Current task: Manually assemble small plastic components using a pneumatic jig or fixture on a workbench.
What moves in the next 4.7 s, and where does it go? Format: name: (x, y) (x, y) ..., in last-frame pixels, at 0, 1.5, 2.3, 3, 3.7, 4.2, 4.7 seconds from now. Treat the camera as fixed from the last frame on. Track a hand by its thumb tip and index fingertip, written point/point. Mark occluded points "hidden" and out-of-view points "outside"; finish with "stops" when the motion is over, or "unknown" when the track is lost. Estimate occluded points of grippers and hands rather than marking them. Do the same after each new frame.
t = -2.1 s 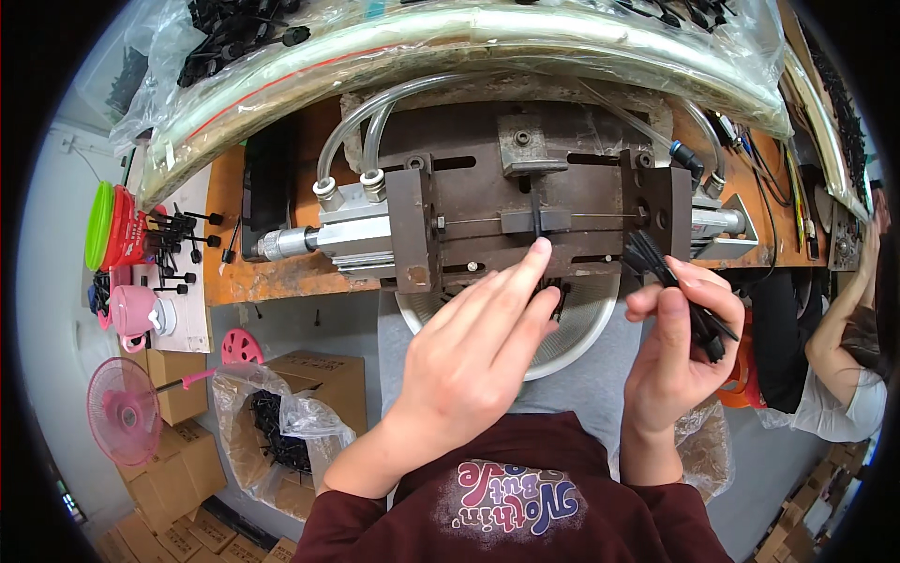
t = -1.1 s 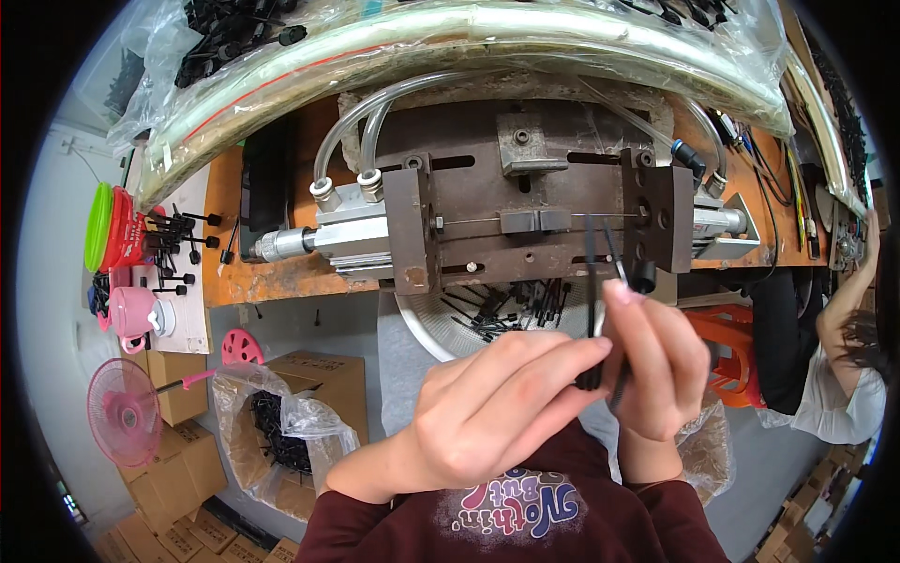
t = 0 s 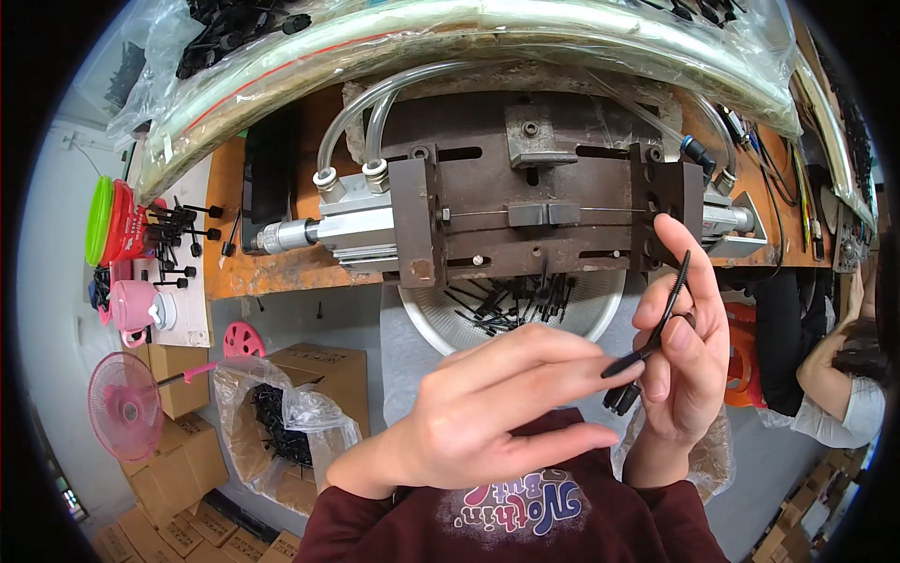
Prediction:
left hand: (597, 426)/(616, 374) (511, 407)/(517, 381) outside outside (517, 556)/(538, 539) (531, 531)/(543, 524) unknown
right hand: (664, 325)/(652, 223) (561, 314)/(566, 291) (543, 301)/(550, 284) (518, 362)/(517, 353) unknown

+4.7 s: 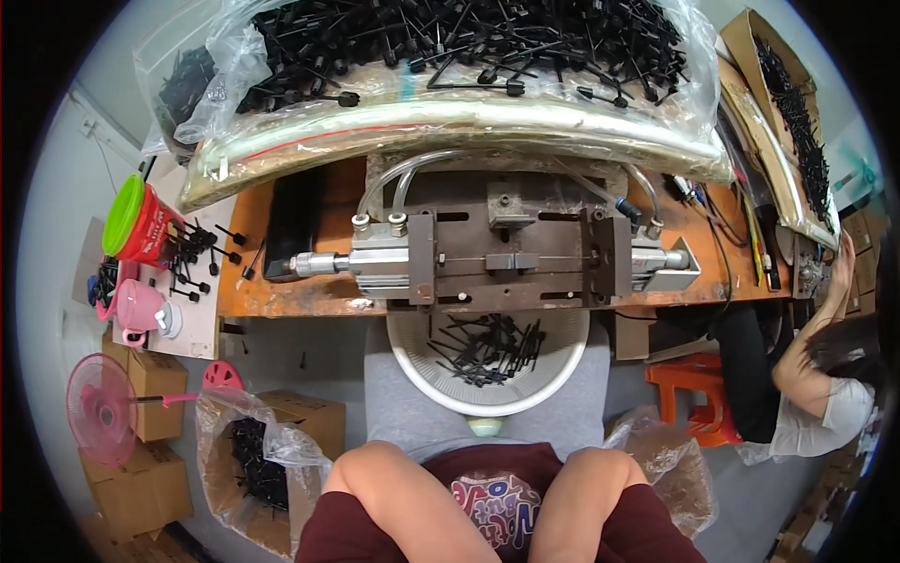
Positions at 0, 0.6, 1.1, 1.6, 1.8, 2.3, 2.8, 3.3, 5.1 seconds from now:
bunch of black mascara wands: hidden hidden hidden (525, 56) (528, 43) outside (610, 24) (602, 228) (660, 289)
left hand: outside (525, 511)/(474, 508) (493, 432)/(460, 426) (500, 421)/(470, 399) (489, 418)/(460, 392) (501, 415)/(475, 389) (503, 290)/(501, 230) (533, 377)/(555, 349) (515, 339)/(518, 314)

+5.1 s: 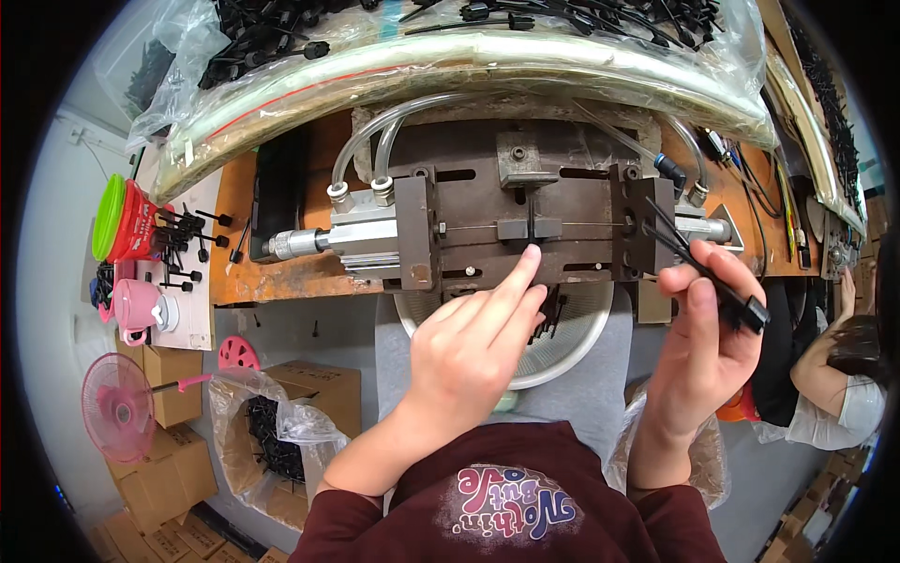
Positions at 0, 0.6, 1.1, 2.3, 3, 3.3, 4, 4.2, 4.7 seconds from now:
bunch of black mascara wands: (707, 274) (652, 326) hidden hidden hidden hidden hidden hidden hidden
black mascara wand: hidden (627, 317) (531, 240) hidden hidden hidden hidden hidden hidden
black mascara wand: hidden (665, 312) (661, 277) (532, 235) hidden hidden hidden hidden hidden
left hand: (530, 319)/(534, 292) (561, 342)/(570, 297) (530, 323)/(539, 291) (526, 414)/(527, 379) (531, 424)/(528, 410) (536, 434)/(542, 417) (549, 430)/(550, 417) (550, 431)/(552, 418) (553, 437)/(560, 423)
right hand: (697, 288)/(716, 251) (611, 311)/(628, 306) (586, 345)/(641, 278) (544, 309)/(541, 288) outside unknown

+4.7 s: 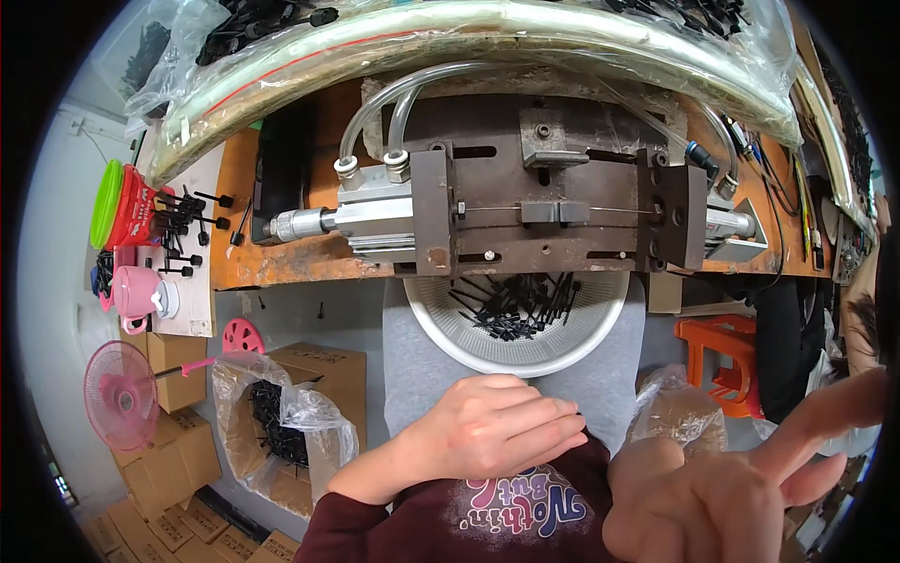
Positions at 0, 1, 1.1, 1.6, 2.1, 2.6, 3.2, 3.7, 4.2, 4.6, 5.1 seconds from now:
left hand: (568, 433)/(577, 420) (560, 431)/(563, 421) (557, 432)/(562, 422) (560, 432)/(563, 422) (561, 431)/(565, 419) (560, 429)/(563, 419) (559, 423)/(556, 411) (557, 421)/(557, 412) (550, 421)/(553, 411) (539, 419)/(540, 410) (538, 421)/(539, 413)

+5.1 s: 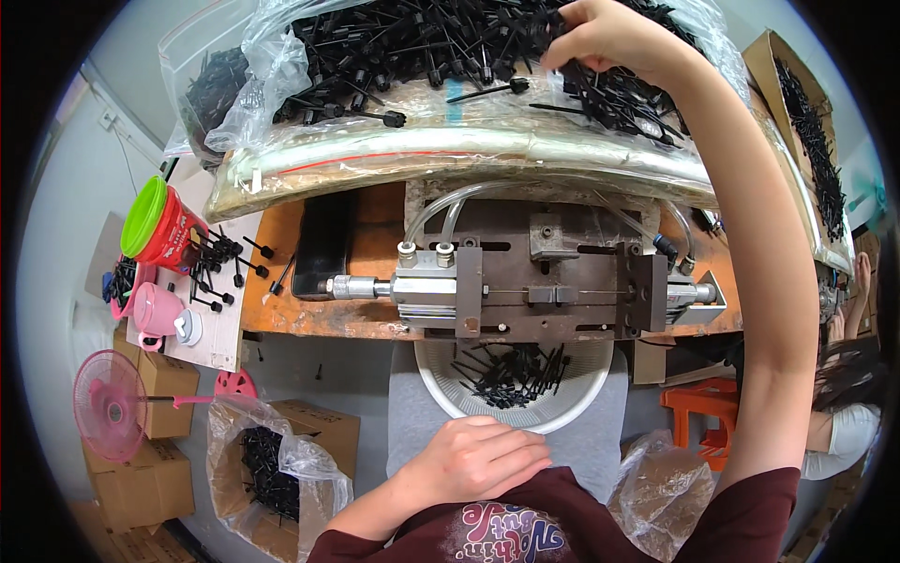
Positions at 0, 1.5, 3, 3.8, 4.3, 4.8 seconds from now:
bunch of black mascara wands: (551, 34) (619, 322) (665, 347) (694, 339) (621, 349) (675, 371)
black mascara wand: hidden hidden (556, 306) (553, 297) (556, 331) hidden
black mascara wand: hidden hidden (551, 408) (573, 371) (616, 428) (565, 392)
black mascara wand: hidden hidden (539, 417) (576, 387) (599, 465) (562, 421)
left hand: (537, 461)/(538, 453) (560, 381)/(573, 331) (544, 378)/(557, 342) (539, 366)/(552, 339) (598, 407)/(609, 377) (541, 375)/(554, 350)
right hand: (554, 63)/(573, 60) (659, 293)/(645, 284) (657, 335)/(653, 321) (703, 351)/(697, 329) (628, 353)/(616, 330) (664, 369)/(683, 351)

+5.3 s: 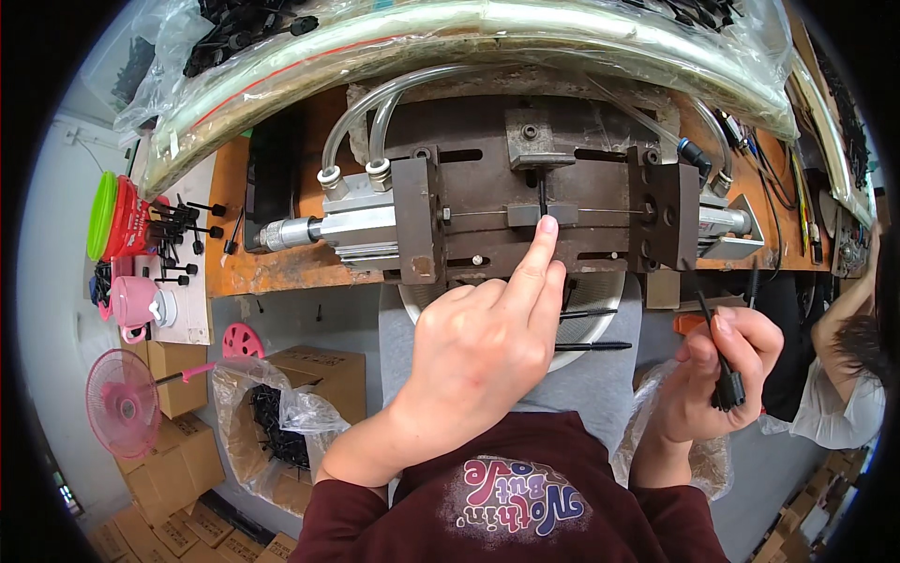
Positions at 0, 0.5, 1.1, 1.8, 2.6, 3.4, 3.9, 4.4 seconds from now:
bunch of black mascara wands: (723, 352) (644, 345) hidden hidden hidden hidden hidden hidden
black mascara wand: hidden (620, 310) (545, 225) (541, 228) hidden hidden hidden hidden
black mascara wand: hidden (684, 312) (713, 305) (617, 252) (543, 220) hidden hidden hidden
black mascara wand: (579, 314) (583, 410) (569, 325) (564, 323) (448, 307) (554, 265) (544, 222) (546, 237)
black mascara wand: (584, 346) (535, 440) (570, 360) (565, 366) (399, 368) (431, 371) (492, 315) (512, 290)
left hand: (531, 304)/(541, 274) (589, 422)/(597, 370) (529, 311)/(543, 281) (533, 321)/(541, 289) (445, 324)/(482, 324) (457, 318)/(492, 290) (506, 394)/(491, 272) (513, 382)/(503, 334)
right hand: (679, 340)/(710, 323) (614, 317)/(616, 298) (655, 394)/(728, 270) (606, 313)/(618, 286) (562, 301)/(555, 277) (555, 341)/(563, 316) (555, 300)/(554, 278) (555, 319)/(564, 299)

